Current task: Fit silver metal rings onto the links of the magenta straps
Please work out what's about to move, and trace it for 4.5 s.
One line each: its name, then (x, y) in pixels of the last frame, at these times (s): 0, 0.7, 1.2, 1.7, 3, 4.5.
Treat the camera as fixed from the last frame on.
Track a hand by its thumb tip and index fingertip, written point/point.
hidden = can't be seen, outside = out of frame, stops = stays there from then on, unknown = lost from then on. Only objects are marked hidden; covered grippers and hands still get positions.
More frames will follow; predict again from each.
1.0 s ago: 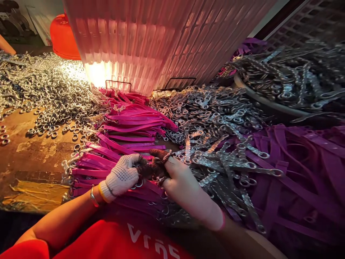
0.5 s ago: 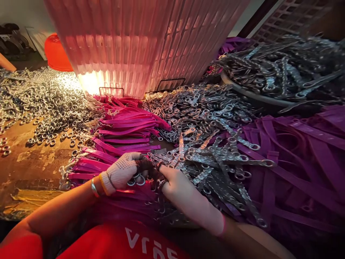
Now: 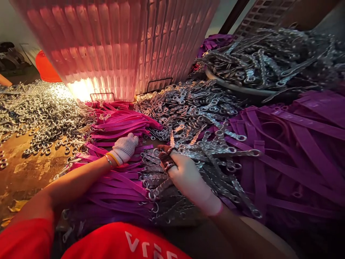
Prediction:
handful of silver rings: hidden hidden (113, 190) hidden (121, 186) (129, 160)
magenta strap: (121, 146) (125, 162) (121, 169) (108, 172) hidden hidden
left hand: (134, 143)/(136, 143) (131, 171)/(126, 177) (129, 173)/(126, 182) (74, 160)/(81, 158) (138, 165)/(135, 176) (128, 149)/(133, 147)
right hand: (165, 160)/(155, 153) (144, 175)/(139, 173) (142, 177)/(139, 178) (162, 190)/(156, 190) (177, 168)/(161, 157) (147, 152)/(142, 151)

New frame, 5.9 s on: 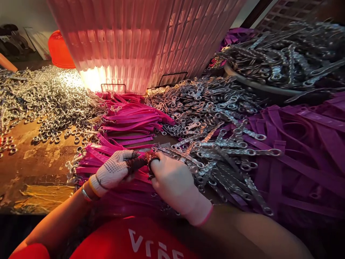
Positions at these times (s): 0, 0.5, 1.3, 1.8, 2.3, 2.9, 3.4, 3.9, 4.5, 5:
handful of silver rings: hidden hidden hidden hidden (134, 167) (131, 175) (134, 177) (130, 165) (124, 152) hidden
magenta strap: (137, 153) (137, 156) (139, 163) (119, 163) hidden hidden hidden hidden hidden hidden
magenta strap: hidden hidden hidden hidden hidden hidden hidden (129, 134) (144, 142) (109, 145)
silver metal ring: hidden hidden hidden hidden hidden (147, 151) (149, 159) (170, 142) (155, 146) hidden
left hand: (145, 159)/(140, 170) (140, 173)/(143, 170) (129, 162)/(134, 163) (86, 160)/(92, 148) (143, 156)/(151, 148) (149, 157)/(154, 155) (146, 157)/(144, 162) (154, 137)/(153, 138) (143, 140)/(141, 144) (140, 155)/(137, 162)
right hand: (156, 168)/(152, 169) (158, 170)/(153, 169) (181, 181)/(173, 183) (179, 166)/(178, 164) (179, 147)/(172, 144) (154, 152)/(147, 145) (155, 170)/(153, 168) (177, 149)/(174, 153) (167, 161)/(157, 158) (152, 158)/(149, 158)

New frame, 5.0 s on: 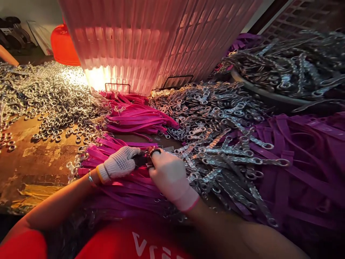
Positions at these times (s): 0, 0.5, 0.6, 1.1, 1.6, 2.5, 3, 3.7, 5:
handful of silver rings: hidden hidden hidden (128, 165) (144, 187) (147, 181) (148, 177) hidden hidden
magenta strap: (113, 147) (114, 145) (115, 145) (122, 142) hidden hidden hidden hidden hidden
magenta strap: hidden hidden hidden hidden hidden hidden hidden (123, 139) (145, 147)
left hand: (144, 158)/(141, 165) (143, 158)/(139, 165) (142, 160)/(138, 166) (147, 153)/(150, 151) (158, 174)/(160, 173) (151, 175)/(151, 176) (160, 160)/(152, 169) (153, 145)/(155, 145) (148, 153)/(141, 160)
right hand: (156, 163)/(152, 161) (154, 166)/(151, 167) (151, 167)/(149, 169) (192, 162)/(183, 165) (165, 168)/(148, 160) (174, 179)/(163, 176) (167, 176)/(164, 175) (168, 156)/(164, 157) (157, 163)/(153, 163)

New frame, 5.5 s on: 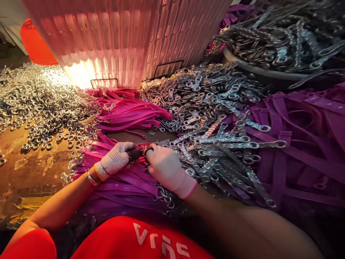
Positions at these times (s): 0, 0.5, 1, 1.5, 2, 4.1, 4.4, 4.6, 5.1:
magenta strap: (111, 146) (111, 147) (109, 149) (109, 151) (118, 141) hidden hidden hidden hidden
magenta strap: hidden hidden hidden hidden hidden (109, 140) (108, 139) (135, 147) (113, 151)
flat silver metal link: hidden hidden hidden hidden (164, 158) (166, 159) (158, 152) (148, 152) (142, 156)
left hand: (141, 151)/(137, 159) (140, 154)/(137, 160) (142, 156)/(138, 162) (140, 159)/(140, 162) (142, 151)/(145, 148) (141, 139)/(141, 139) (140, 139)/(141, 142) (138, 149)/(136, 157) (135, 169)/(139, 169)
right hand: (151, 157)/(148, 157) (148, 155)/(147, 156) (157, 158)/(151, 155) (148, 159)/(148, 159) (181, 144)/(176, 142) (175, 148)/(164, 142) (168, 154)/(154, 146) (156, 157)/(149, 157) (148, 160)/(143, 159)

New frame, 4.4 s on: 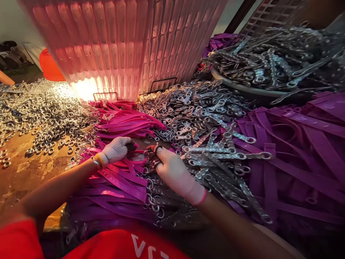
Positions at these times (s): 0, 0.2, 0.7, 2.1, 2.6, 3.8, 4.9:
magenta strap: (105, 146) (129, 154) (109, 157) (105, 159) (107, 155) hidden hidden
flat silver metal link: (151, 160) (141, 160) (135, 163) (136, 166) hidden hidden hidden
left hand: (135, 148)/(136, 150) (130, 156)/(129, 164) (128, 176)/(132, 176) (132, 165)/(128, 174) (132, 166)/(135, 166) (130, 173)/(128, 180) unknown
right hand: (159, 162)/(148, 155) (149, 165)/(142, 164) (140, 168)/(137, 166) (144, 169)/(140, 170) (147, 173)/(146, 173) (147, 180)/(142, 186) (168, 170)/(164, 173)

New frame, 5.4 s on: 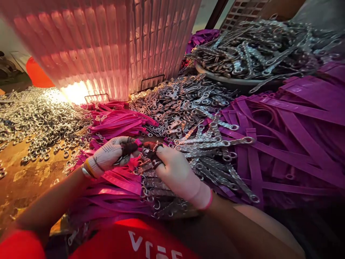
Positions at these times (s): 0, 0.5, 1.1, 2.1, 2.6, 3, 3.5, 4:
handful of silver rings: (120, 160) hidden hidden hidden (116, 174) (115, 193) (111, 195) (109, 190)
magenta strap: (111, 139) (100, 155) (103, 161) (105, 164) hidden hidden hidden hidden
left hand: (138, 145)/(140, 149) (132, 164)/(126, 175) (130, 171)/(127, 180) (71, 163)/(80, 152) (121, 158)/(133, 160) (129, 187)/(138, 160) (127, 176)/(131, 172) (122, 163)/(121, 175)
right hand: (159, 161)/(150, 158) (145, 171)/(141, 171) (143, 173)/(137, 169) (153, 176)/(152, 174) (186, 151)/(179, 148) (142, 169)/(130, 162) (129, 161)/(127, 154) (134, 163)/(122, 153)

